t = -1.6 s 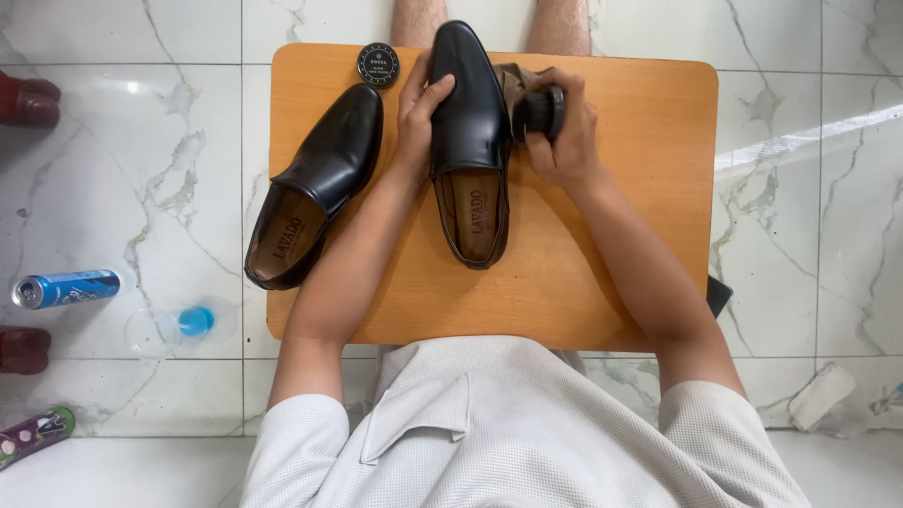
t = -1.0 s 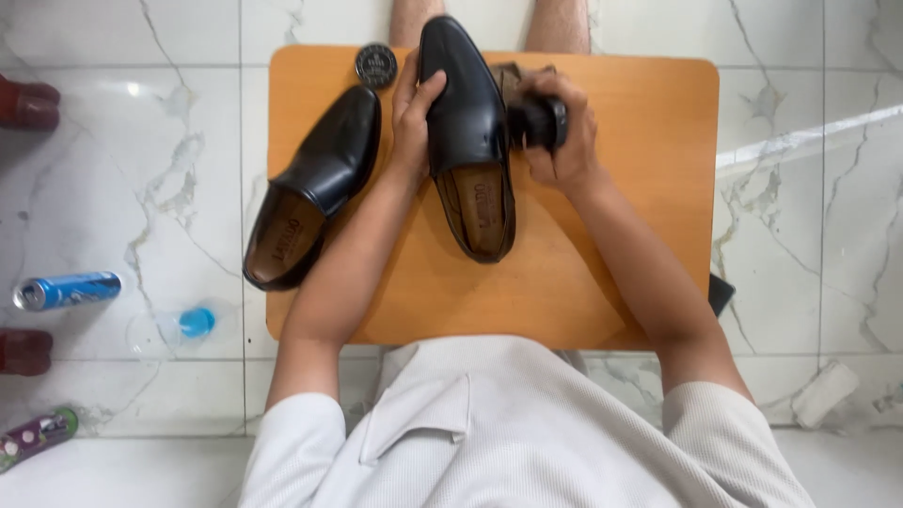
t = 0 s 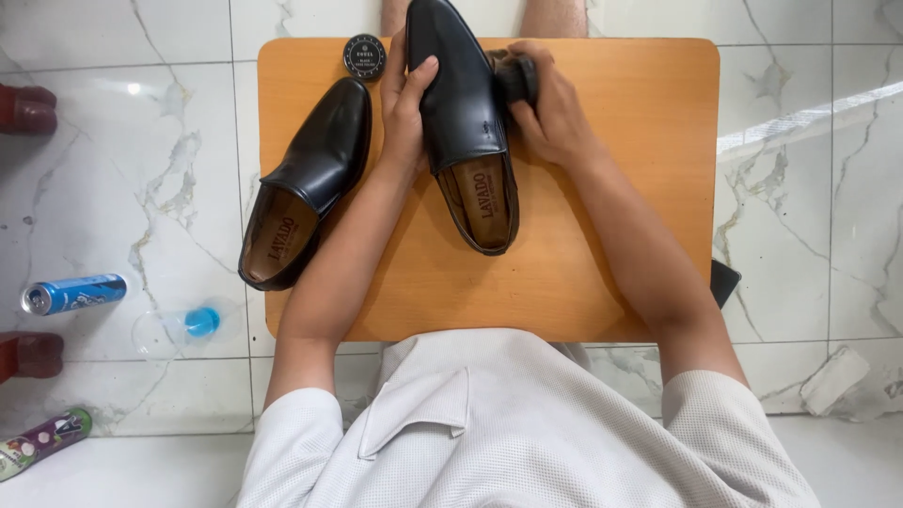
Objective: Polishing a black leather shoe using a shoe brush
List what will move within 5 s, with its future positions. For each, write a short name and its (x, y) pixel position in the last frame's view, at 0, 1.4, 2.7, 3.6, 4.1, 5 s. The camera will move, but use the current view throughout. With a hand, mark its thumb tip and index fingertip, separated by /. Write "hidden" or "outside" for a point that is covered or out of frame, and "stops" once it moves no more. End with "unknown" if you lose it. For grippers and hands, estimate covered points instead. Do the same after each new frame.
black leather loafer: (463, 124) (484, 133) (472, 141) (471, 146) (473, 166) (468, 165)
black shoe brush: (516, 80) (524, 81) (520, 100) (502, 90) (501, 89) (509, 63)
left hand: (433, 68)/(423, 20) (452, 83)/(442, 20) (455, 76)/(467, 33) (457, 91)/(465, 34) (462, 123)/(473, 48) (457, 121)/(475, 49)
right hand: (518, 98)/(514, 49) (530, 100)/(521, 49) (534, 134)/(513, 72) (500, 124)/(508, 64) (499, 123)/(513, 66) (501, 89)/(526, 37)

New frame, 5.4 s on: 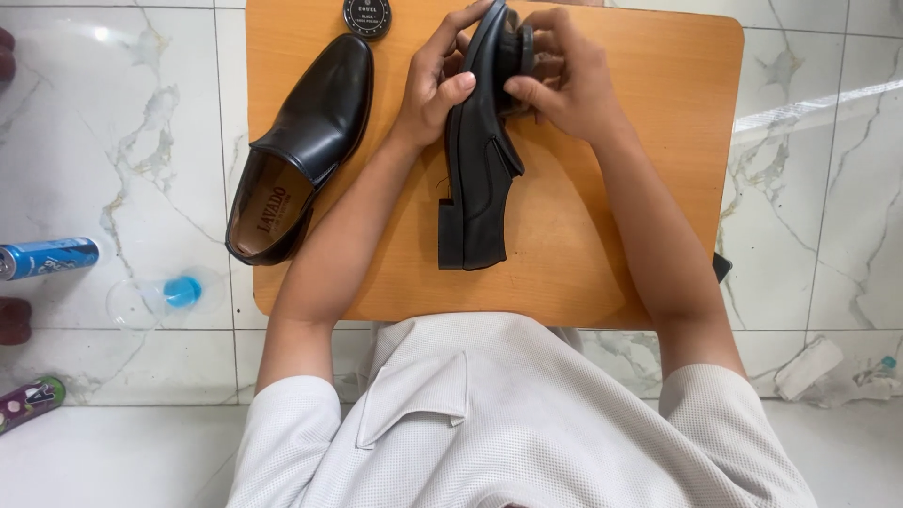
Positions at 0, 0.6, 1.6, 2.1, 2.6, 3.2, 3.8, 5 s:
black leather loafer: (478, 141) (471, 127) (467, 110) (469, 117) (471, 115) (474, 118) (475, 131) (465, 118)
black shoe brush: (514, 55) (510, 82) (514, 79) (512, 77) (509, 57) (515, 39) (536, 26) (515, 71)
left hand: (471, 86)/(489, 8) (460, 57)/outside (444, 21)/outside (454, 31)/(473, 5) (456, 30)/outside (464, 55)/outside (471, 67)/(492, 6) (454, 49)/outside
right hand: (504, 86)/(527, 30) (512, 118)/(513, 51) (519, 118)/(512, 51) (513, 114)/(510, 46) (507, 96)/(517, 20) (507, 80)/(534, 10) (519, 55)/outside (499, 104)/(527, 37)

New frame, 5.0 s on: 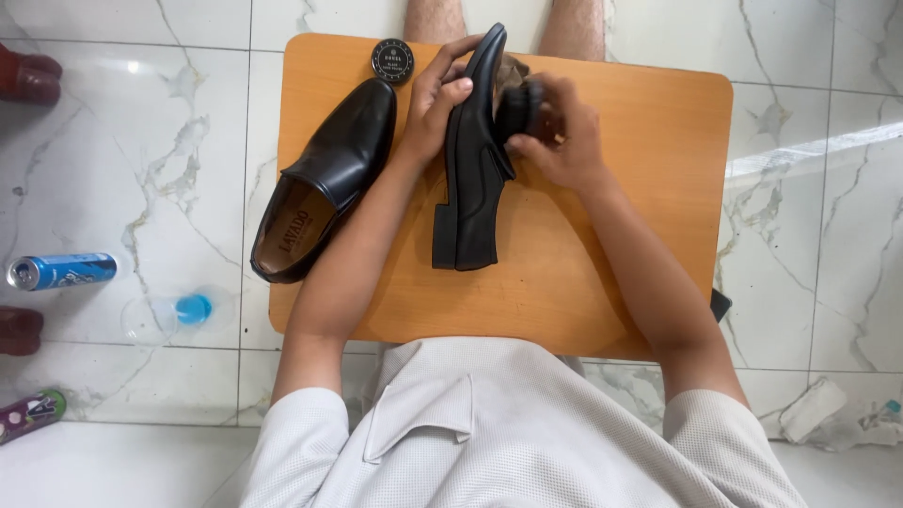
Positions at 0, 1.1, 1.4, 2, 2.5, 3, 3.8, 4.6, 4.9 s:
black shoe brush: (521, 110) (513, 129) (516, 124) (507, 118) (516, 104) (521, 96) (533, 86) (524, 106) (515, 116)
left hand: (466, 89)/(483, 38) (460, 80)/(477, 32) (463, 80)/(483, 32) (466, 82)/(486, 32) (470, 84)/(492, 32) (475, 96)/(497, 47) (475, 104)/(502, 53) (471, 96)/(497, 46) (462, 89)/(486, 39)
right hand: (505, 138)/(532, 81) (514, 163)/(511, 100) (518, 166)/(517, 94) (508, 155)/(509, 85) (509, 143)/(525, 76) (504, 134)/(534, 76) (509, 113)/(551, 62) (500, 129)/(536, 81) (498, 145)/(524, 82)

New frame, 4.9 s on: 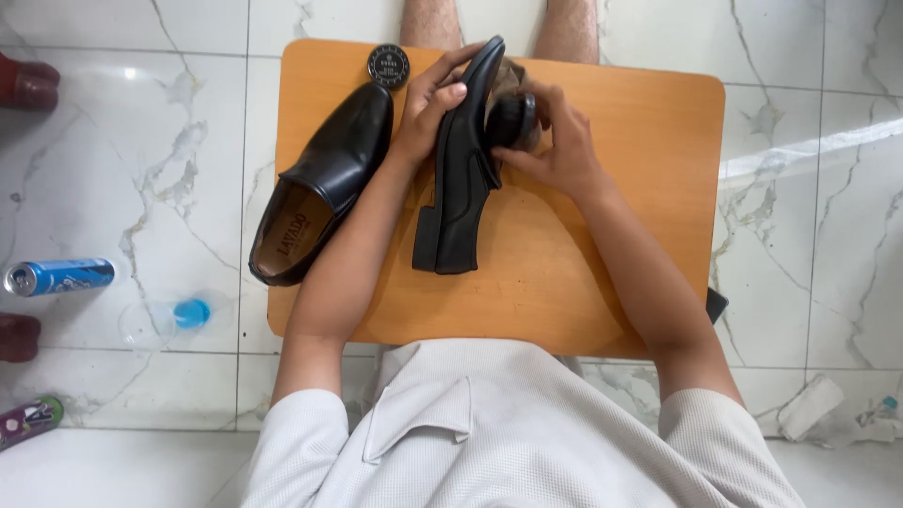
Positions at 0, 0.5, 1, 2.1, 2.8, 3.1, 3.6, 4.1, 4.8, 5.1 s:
black shoe brush: (514, 120) (515, 116) (511, 130) (509, 136) (510, 135) (505, 134) (501, 136) (520, 96) (513, 113) (518, 108)
left hand: (461, 94)/(483, 46) (468, 90)/(489, 43) (463, 85)/(482, 46) (460, 81)/(477, 44) (461, 79)/(477, 41) (457, 79)/(477, 40) (429, 80)/(471, 47) (451, 83)/(467, 92) (445, 92)/(461, 56) (452, 104)/(468, 64)
right hand: (497, 148)/(522, 87) (505, 157)/(519, 85) (534, 134)/(511, 100) (524, 139)/(505, 114) (525, 140)/(504, 110) (520, 146)/(501, 111) (515, 142)/(496, 109) (517, 126)/(533, 62) (515, 142)/(520, 78) (506, 136)/(520, 76)

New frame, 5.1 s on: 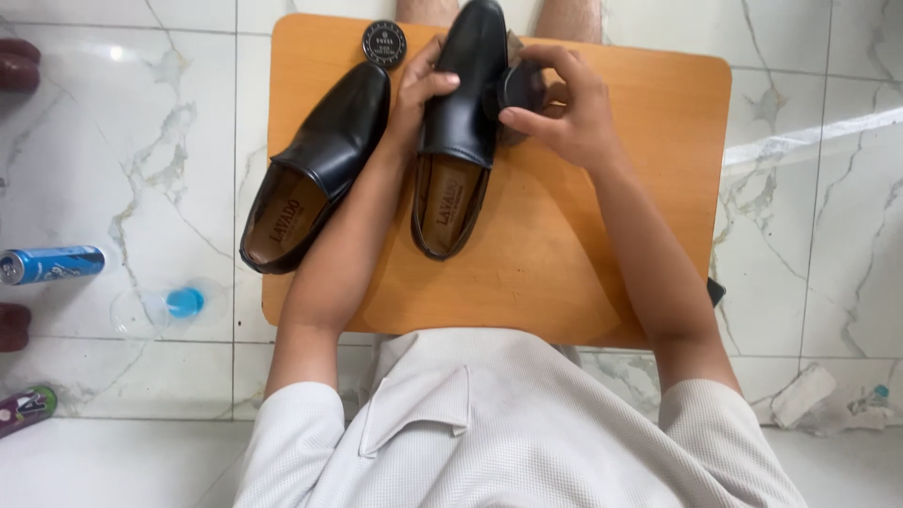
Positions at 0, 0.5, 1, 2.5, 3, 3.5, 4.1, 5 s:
black leather loafer: (460, 128) (465, 153) (456, 146) (453, 125) (443, 150) (467, 172) (470, 175) (463, 178)
black shoe brush: (521, 90) (526, 77) (510, 96) (519, 126) (494, 156) (521, 101) (543, 80) (563, 69)
left hand: (451, 86)/(468, 43) (466, 113)/(492, 40) (469, 88)/(478, 30) (429, 66)/(429, 12) (458, 98)/(492, 38) (483, 128)/(518, 74) (489, 133)/(517, 80) (483, 128)/(508, 75)
right hand: (508, 120)/(523, 57) (509, 119)/(535, 36) (481, 138)/(506, 56) (492, 167)/(515, 81) (477, 204)/(476, 109) (493, 141)/(512, 57) (527, 108)/(532, 38) (544, 80)/(576, 25)

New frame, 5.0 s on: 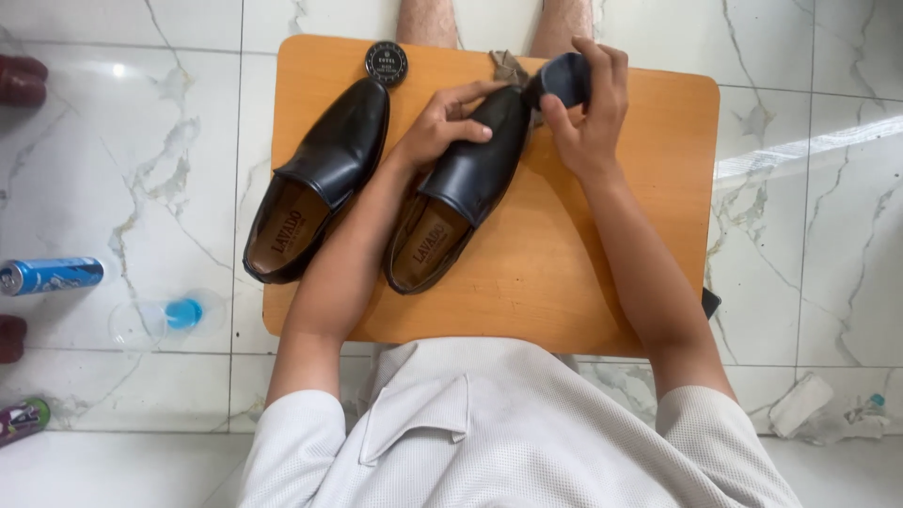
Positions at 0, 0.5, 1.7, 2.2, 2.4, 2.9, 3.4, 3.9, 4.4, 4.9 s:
black leather loafer: (463, 185) (470, 161) (445, 122) (443, 120) (444, 124) (445, 119) (442, 119) (445, 123) stops
black shoe brush: (560, 82) (534, 88) (499, 155) (503, 121) (503, 141) (486, 169) (501, 107) (503, 115) (491, 159) (502, 117)
left hand: (483, 137)/(507, 86) (466, 116)/(487, 66) (411, 67)/(439, 55) (415, 67)/(429, 28) (418, 68)/(433, 27) (418, 62)/(424, 12) (415, 62)/(425, 20) (421, 67)/(426, 17) (424, 60)/(437, 25) (427, 68)/(443, 38)
right hand: (542, 92)/(573, 40) (529, 99)/(547, 83) (486, 173)/(507, 141) (500, 123)/(510, 92) (492, 151)/(504, 118) (485, 194)/(483, 146) (501, 120)/(507, 87) (495, 132)/(503, 98) (484, 182)/(492, 128) (489, 130)/(501, 95)

